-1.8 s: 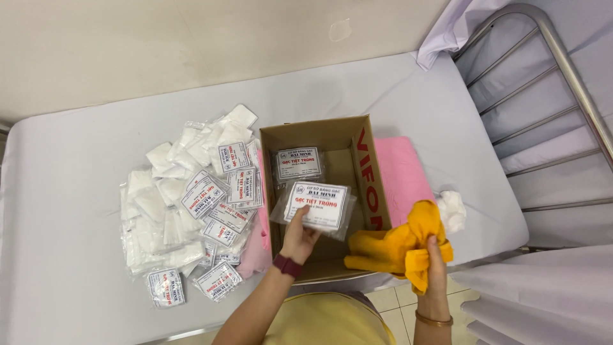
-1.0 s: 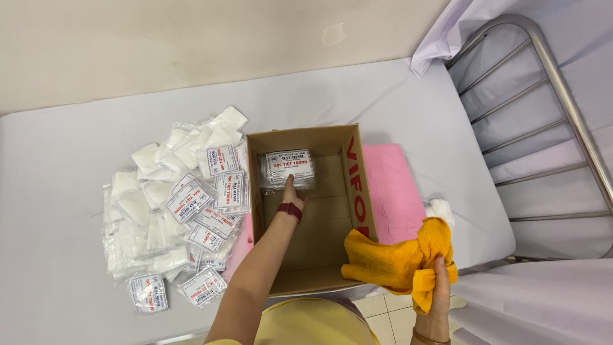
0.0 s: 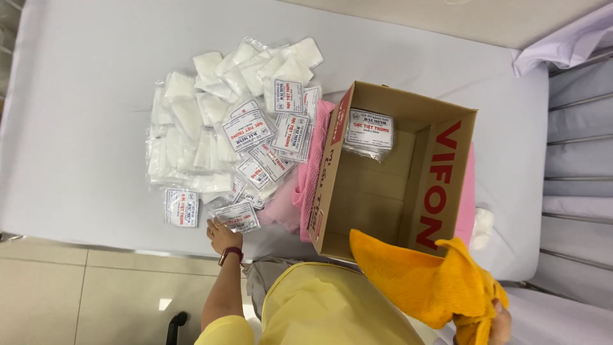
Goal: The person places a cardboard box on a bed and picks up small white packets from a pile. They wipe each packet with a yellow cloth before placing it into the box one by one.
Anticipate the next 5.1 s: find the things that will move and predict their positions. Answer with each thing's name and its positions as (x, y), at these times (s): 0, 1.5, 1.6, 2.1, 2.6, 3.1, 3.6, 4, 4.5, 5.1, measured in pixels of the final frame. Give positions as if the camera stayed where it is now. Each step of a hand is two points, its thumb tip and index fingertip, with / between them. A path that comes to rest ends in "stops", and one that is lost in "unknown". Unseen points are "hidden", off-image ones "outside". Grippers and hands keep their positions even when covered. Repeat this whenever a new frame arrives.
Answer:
yellow cloth: hidden (413, 237) (415, 244) (427, 258) (422, 255) (420, 257) (419, 259) (413, 257) (416, 258) (419, 260)
white gauze packet: (370, 129) (370, 129) (370, 129) (370, 129) (370, 129) (370, 129) (349, 148) (345, 138) (341, 136) (333, 136)
white gauze packet: (236, 217) (404, 253) (400, 261) (363, 163) (327, 173) (317, 165) (322, 169) stops
left hand: (239, 228)/(216, 222) (386, 244)/(392, 228) (387, 235)/(388, 226) (337, 167)/(338, 169) (313, 182)/(315, 181) (306, 174)/(308, 173) (320, 161)/(317, 162) (325, 143)/(321, 146) (331, 143)/(328, 145) (328, 144)/(322, 147)

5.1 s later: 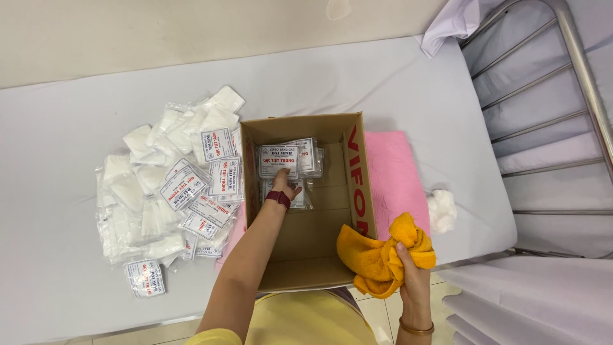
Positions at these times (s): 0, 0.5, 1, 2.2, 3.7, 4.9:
yellow cloth: (387, 255) (389, 254) (389, 254) (382, 243) (385, 270) (310, 278)
white gauze packet: (211, 210) (211, 210) (211, 210) (203, 211) (287, 188) (294, 193)
left hand: (289, 168)/(288, 172) (302, 178)/(299, 181) (300, 173)/(298, 174) (207, 215)/(206, 218) (295, 185)/(296, 183) (290, 280)/(320, 253)
right hand: (401, 245)/(408, 231) (405, 244)/(411, 230) (410, 245)/(415, 232) (396, 251)/(396, 233) (395, 263)/(407, 245) (334, 281)/(347, 220)

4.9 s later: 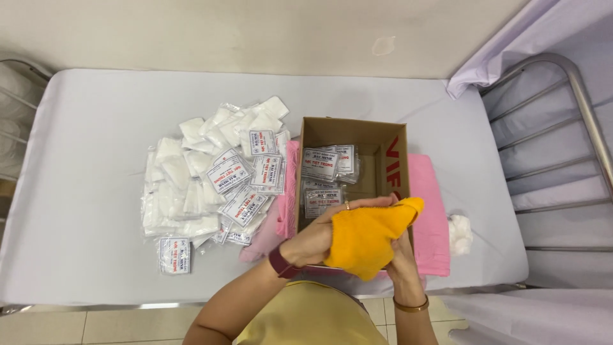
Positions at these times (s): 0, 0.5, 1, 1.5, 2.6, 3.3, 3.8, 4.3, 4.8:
yellow cloth: (369, 235) (413, 248) (426, 249) (363, 237) (452, 258) (457, 255) (467, 260) (449, 233) (473, 236)
open cardboard box: (352, 195) (352, 195) (352, 195) (352, 195) (352, 195) (352, 195) (352, 195) (379, 186) (399, 187)
white gauze packet: (243, 205) (243, 205) (251, 184) (315, 185) (353, 205) (333, 194) (361, 202) (387, 170) (387, 170)
left hand: (365, 222)/(387, 205) (341, 231)/(353, 186) (255, 195)/(235, 181) (300, 205)/(304, 206) (333, 209)/(331, 210) (314, 207)/(315, 206) (351, 198)/(347, 199) (326, 199)/(314, 173) (346, 202)/(335, 175)
right hand: (389, 241)/(394, 200) (451, 256)/(430, 228) (459, 256)/(451, 236) (349, 234)/(372, 214) (441, 245)/(448, 238) (451, 245)/(457, 235) (432, 250)/(454, 247) (428, 240)/(444, 236) (452, 244)/(467, 243)

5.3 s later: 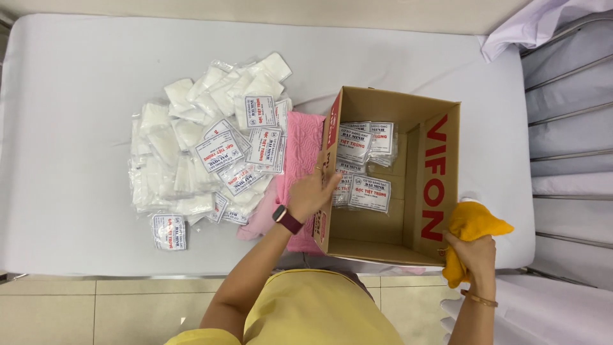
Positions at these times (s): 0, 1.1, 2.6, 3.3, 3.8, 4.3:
yellow cloth: (471, 230) (430, 219) (378, 192) (424, 220) (469, 242) (457, 251)
white gauze packet: (219, 149) (283, 162) (357, 235) (398, 191) (354, 164) (332, 169)
left hand: (331, 176)/(312, 152) (275, 164)/(267, 149) (362, 214)/(373, 190) (402, 182)/(404, 148) (354, 153)/(362, 147) (350, 195)/(363, 190)
right hand: (445, 233)/(462, 229) (407, 237)/(421, 222) (383, 201)/(386, 183) (403, 210)/(414, 190) (466, 234)/(477, 224) (460, 245)/(470, 235)

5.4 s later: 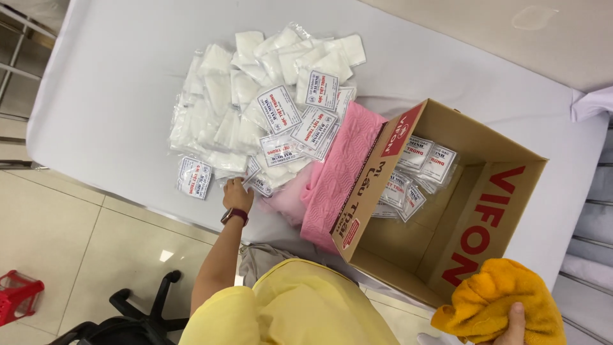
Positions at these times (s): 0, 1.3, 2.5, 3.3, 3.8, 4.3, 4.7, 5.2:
yellow cloth: (498, 302) (434, 250) (433, 247) (469, 283) (466, 281) (478, 297) (473, 295) (460, 286)
white gauze packet: (281, 149) (363, 188) (417, 201) (424, 138) (386, 131) (418, 152) stops
left hand: (251, 187)/(242, 177) (349, 197)/(364, 182) (403, 180)/(416, 180) (400, 129)/(410, 127) (378, 167)/(387, 136) (302, 130)/(292, 117) (270, 143)/(257, 134) (270, 119)/(269, 116)
right hand: (518, 302)/(507, 277) (414, 267)/(434, 251) (423, 239)/(443, 205) (464, 262)/(473, 258) (458, 265)/(469, 261) (477, 284)/(492, 276) (469, 286)/(484, 275) (453, 280)/(470, 268)

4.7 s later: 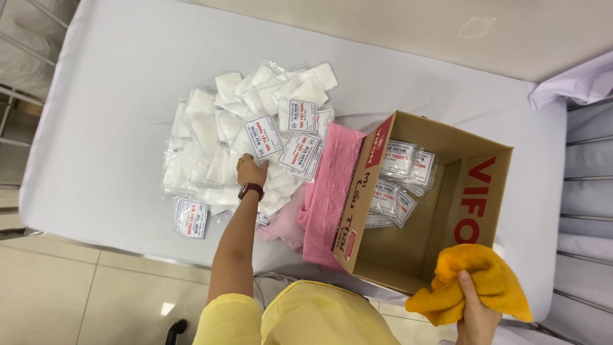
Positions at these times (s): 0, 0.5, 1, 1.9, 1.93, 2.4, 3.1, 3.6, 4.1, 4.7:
yellow cloth: (469, 285) (456, 278) (429, 218) (395, 228) (402, 230) (410, 238) (413, 265) (420, 257) (423, 240) (424, 217)
white gauze packet: (263, 137) (264, 137) (309, 151) (433, 190) (439, 196) (423, 183) (371, 144) (379, 140) stops
white gauze packet: (300, 151) (300, 151) (300, 151) (300, 151) (300, 151) (300, 151) (300, 151) (300, 151) (293, 127) (402, 200)
left hand: (263, 166)/(249, 159) (261, 143)/(259, 140) (385, 239)/(403, 210) (390, 203)/(403, 193) (395, 212)/(407, 197) (431, 206)/(430, 175) (365, 151)/(364, 137) (295, 117)/(288, 108) (295, 144)/(280, 134) (382, 213)/(396, 217)
right hand: (464, 276)/(477, 264) (449, 273)/(463, 259) (417, 225)/(430, 195) (381, 240)/(409, 215) (388, 236)/(420, 212) (401, 236)/(410, 222) (429, 257)/(424, 247) (441, 246)/(432, 236) (439, 230)/(429, 226) (397, 224)/(423, 200)

